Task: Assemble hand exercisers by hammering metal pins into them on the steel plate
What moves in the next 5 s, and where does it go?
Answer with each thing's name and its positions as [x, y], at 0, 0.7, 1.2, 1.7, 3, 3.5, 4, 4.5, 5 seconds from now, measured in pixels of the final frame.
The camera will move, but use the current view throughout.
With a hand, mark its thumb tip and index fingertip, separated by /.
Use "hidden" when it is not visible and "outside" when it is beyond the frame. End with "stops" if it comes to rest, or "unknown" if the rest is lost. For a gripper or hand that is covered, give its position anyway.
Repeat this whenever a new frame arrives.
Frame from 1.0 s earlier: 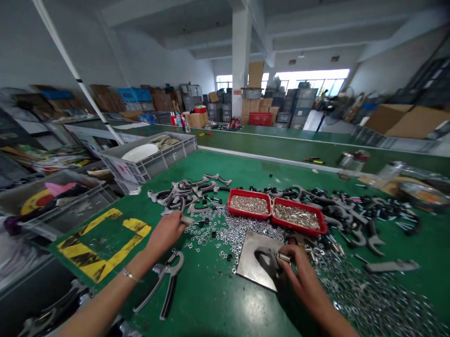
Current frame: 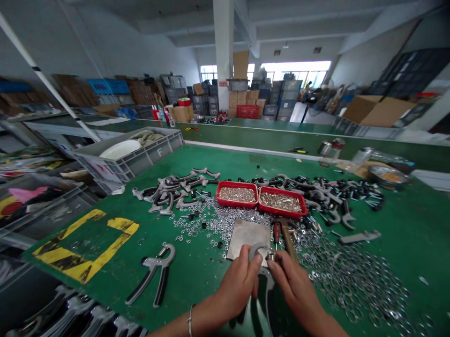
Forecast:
claw hammer with wooden handle: [289, 243] [289, 243] [289, 243] [289, 243] [289, 243] [289, 235] [270, 249] [309, 244] [309, 250]
grey and black exerciser handle with spring and knob: [253, 286] [261, 299] [239, 242] [239, 242] [248, 257] stops
grey and black hooked exerciser handle: [266, 273] [268, 284] [252, 250] [252, 250] [258, 248] [259, 251] [259, 259] [259, 249] [261, 250]
left hand: [260, 257]/[260, 262] [270, 301]/[268, 269] [266, 205]/[265, 208] unknown
right hand: [269, 264]/[267, 265] [261, 277]/[253, 269] [275, 198]/[277, 198] [281, 195]/[279, 197] [265, 230]/[263, 233] [292, 245]/[296, 249] [284, 264]/[284, 268] [304, 243]/[305, 244] [276, 231]/[282, 235]

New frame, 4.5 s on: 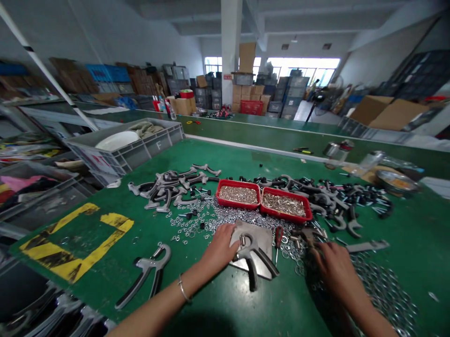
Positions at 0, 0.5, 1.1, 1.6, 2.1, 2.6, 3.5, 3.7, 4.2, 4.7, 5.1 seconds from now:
claw hammer with wooden handle: [316, 253] [314, 259] [314, 259] [314, 259] [314, 259] [314, 259] [314, 259] [314, 259] [314, 259] [316, 250] [289, 252]
grey and black exerciser handle with spring and knob: [250, 264] [247, 263] [248, 255] stops
left hand: [241, 243]/[241, 228] [252, 261]/[255, 237] [233, 192]/[232, 193] [227, 198]/[227, 196] [241, 245]/[243, 241] [252, 243]/[250, 244] [248, 252]/[256, 244] [247, 256]/[256, 247] [240, 231]/[246, 229] [236, 195]/[234, 189] [235, 188]/[235, 189]
right hand: [309, 251]/[309, 251] [279, 236]/[285, 240] [247, 198]/[250, 196] [263, 209]/[264, 211] [266, 246]/[271, 250] [268, 250]/[272, 255] [256, 246]/[253, 247] [261, 253]/[251, 245] [272, 259]/[253, 247] [319, 262]/[326, 267] [288, 269]/[282, 266]

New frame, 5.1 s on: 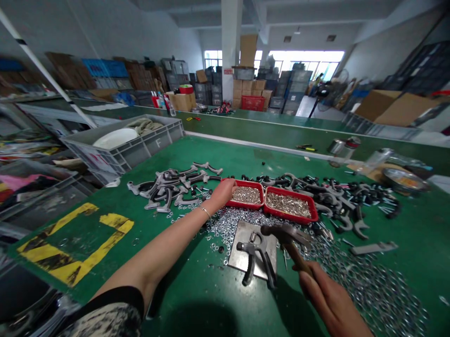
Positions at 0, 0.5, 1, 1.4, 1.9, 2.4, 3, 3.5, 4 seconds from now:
claw hammer with wooden handle: [296, 257] [281, 262] [302, 270] [304, 270] [306, 266] [301, 231] [307, 254] [312, 270] [314, 270]
left hand: [237, 188]/[238, 189] [244, 230]/[248, 229] [255, 229]/[263, 225] [256, 229]/[260, 218] [255, 233]/[261, 227] [244, 231]/[248, 230] [256, 224]/[257, 225] [252, 231]/[254, 230] [256, 228]/[256, 232]
right hand: [295, 276]/[289, 271] [283, 275]/[283, 285] [298, 282]/[295, 287] [299, 282]/[296, 287] [300, 278]/[292, 279] [301, 245]/[295, 247] unknown

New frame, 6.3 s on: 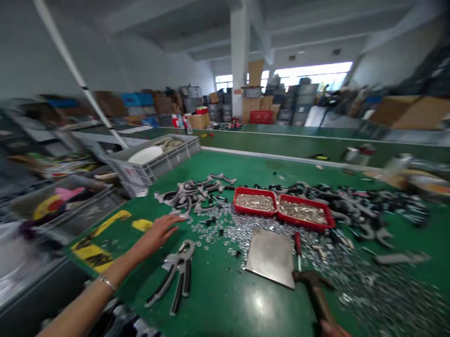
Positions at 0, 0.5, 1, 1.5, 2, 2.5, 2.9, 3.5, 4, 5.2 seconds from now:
grey and black slotted exerciser handle: [181, 216] [193, 200] [217, 262] [232, 264] [246, 299] [254, 306] [257, 280] [253, 327] [214, 306] [263, 274]
small steel coil spring: hidden hidden [359, 234] [295, 291] [279, 304] [281, 296] [295, 290] [285, 307] [216, 275] [258, 256]
black adjustment knob screw: hidden hidden hidden hidden hidden hidden hidden [236, 257] [223, 248] [274, 276]
left hand: [180, 231]/[186, 223] [197, 200]/[198, 201] [219, 262]/[225, 262] [237, 262]/[243, 260] [267, 300]/[263, 293] [271, 313]/[266, 301] [264, 289]/[261, 268] [274, 328]/[271, 314] [218, 282]/[222, 291] [270, 263]/[271, 259]

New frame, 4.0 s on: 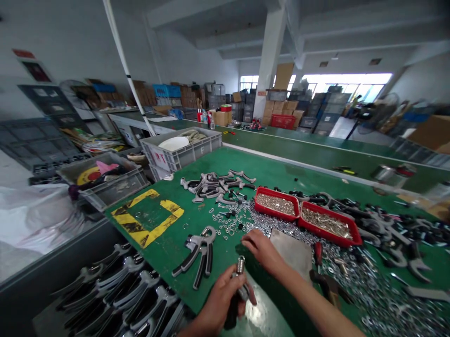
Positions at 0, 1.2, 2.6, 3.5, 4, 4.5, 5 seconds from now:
grey and black slotted exerciser handle: [240, 291] [290, 273] [308, 275] [306, 284] [298, 289] [294, 284] [299, 288]
small steel coil spring: [240, 265] [280, 254] [294, 252] [300, 266] [295, 276] [286, 262] [293, 273]
black adjustment knob screw: [245, 242] [301, 277] [329, 277] [313, 289] [305, 296] [306, 292] [306, 291]
left hand: [243, 271]/[245, 280] [299, 264]/[298, 261] [313, 257]/[312, 262] [313, 278]/[308, 280] [307, 286]/[303, 288] [296, 268]/[296, 273] [304, 277]/[305, 279]
right hand: [244, 244]/[241, 246] [304, 290]/[295, 270] [337, 286]/[332, 276] [322, 280]/[314, 312] [312, 288]/[293, 316] [304, 296]/[304, 298] [312, 279]/[303, 313]

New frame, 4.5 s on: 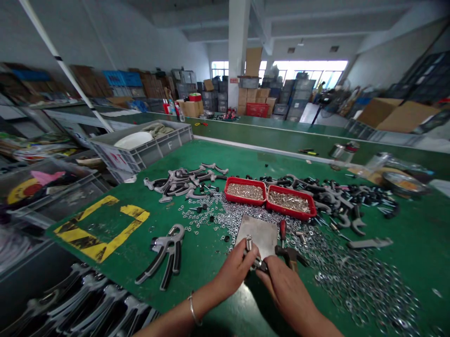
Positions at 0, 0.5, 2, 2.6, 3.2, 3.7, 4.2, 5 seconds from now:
claw hammer with wooden handle: [293, 267] [293, 267] [294, 250] [309, 251] [317, 266] [315, 261] [313, 253] [308, 250]
grey and black slotted exerciser handle: [252, 262] [255, 265] [256, 257] [259, 255] [263, 253] [254, 232] stops
small steel coil spring: [249, 243] [254, 252] hidden [270, 236] [271, 244] [264, 230] stops
black adjustment knob screw: [263, 267] [263, 266] hidden [274, 251] [273, 262] [258, 245] stops
left hand: [253, 248]/[256, 252] [260, 254]/[261, 256] [265, 246]/[262, 255] [265, 251]/[265, 249] [274, 268]/[265, 239] [268, 217]/[265, 211] [279, 198]/[278, 201] [259, 225]/[257, 229]
right hand: [257, 272]/[262, 272] [267, 255]/[260, 286] [306, 270]/[294, 245] [305, 256]/[304, 243] [274, 258]/[269, 270] [323, 280]/[322, 271] [317, 273]/[316, 266] [306, 253]/[303, 263]

